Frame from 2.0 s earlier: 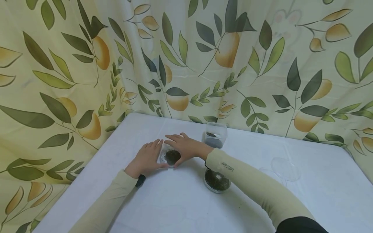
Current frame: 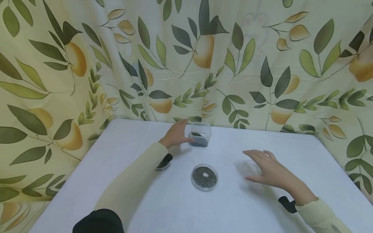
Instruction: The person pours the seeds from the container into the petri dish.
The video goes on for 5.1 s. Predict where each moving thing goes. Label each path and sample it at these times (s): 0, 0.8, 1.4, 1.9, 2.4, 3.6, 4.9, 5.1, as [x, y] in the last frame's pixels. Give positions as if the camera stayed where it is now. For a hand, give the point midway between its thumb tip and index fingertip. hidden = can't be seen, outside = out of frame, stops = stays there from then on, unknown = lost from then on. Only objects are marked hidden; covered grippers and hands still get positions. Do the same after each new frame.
clear square seed container: [199, 135] [200, 135] [200, 135] [201, 134] [204, 134] [212, 137] [236, 143] [241, 145]
left hand: [198, 129] [202, 132] [203, 133] [204, 132] [207, 134] [214, 136] [238, 140] [242, 143]
right hand: [250, 165] [262, 174] stops

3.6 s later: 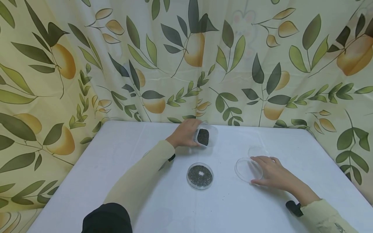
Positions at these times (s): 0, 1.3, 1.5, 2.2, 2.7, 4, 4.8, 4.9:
clear square seed container: [206, 136] [229, 140] [234, 143] [243, 148] [246, 149] [250, 150] stops
left hand: [208, 134] [231, 138] [236, 140] [244, 145] [247, 146] [253, 144] stops

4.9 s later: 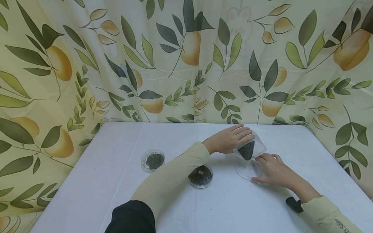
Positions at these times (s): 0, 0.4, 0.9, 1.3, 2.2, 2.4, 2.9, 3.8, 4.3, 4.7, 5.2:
clear square seed container: [250, 147] [250, 147] [250, 146] [250, 147] [250, 145] [250, 145] [250, 144] [240, 140] [223, 136] [217, 137] [212, 137]
left hand: [253, 140] [253, 140] [253, 141] [253, 140] [252, 139] [253, 139] [254, 138] [241, 137] [226, 134] [221, 135] [215, 134]
right hand: [258, 168] [258, 168] [258, 167] [258, 168] [258, 169] [258, 168] [258, 168] [258, 168] [261, 165] [267, 158] [272, 154]

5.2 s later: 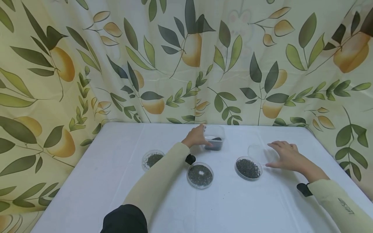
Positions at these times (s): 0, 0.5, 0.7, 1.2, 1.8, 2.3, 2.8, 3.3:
clear petri dish lid: [261, 153] [261, 153] [261, 153] [261, 155] [269, 159] [270, 160] [256, 163] hidden
left hand: [216, 135] [233, 138] [247, 151] [251, 166] stops
right hand: [272, 155] [270, 155] [269, 155] [268, 155] [276, 159] [273, 160] [260, 162] unknown

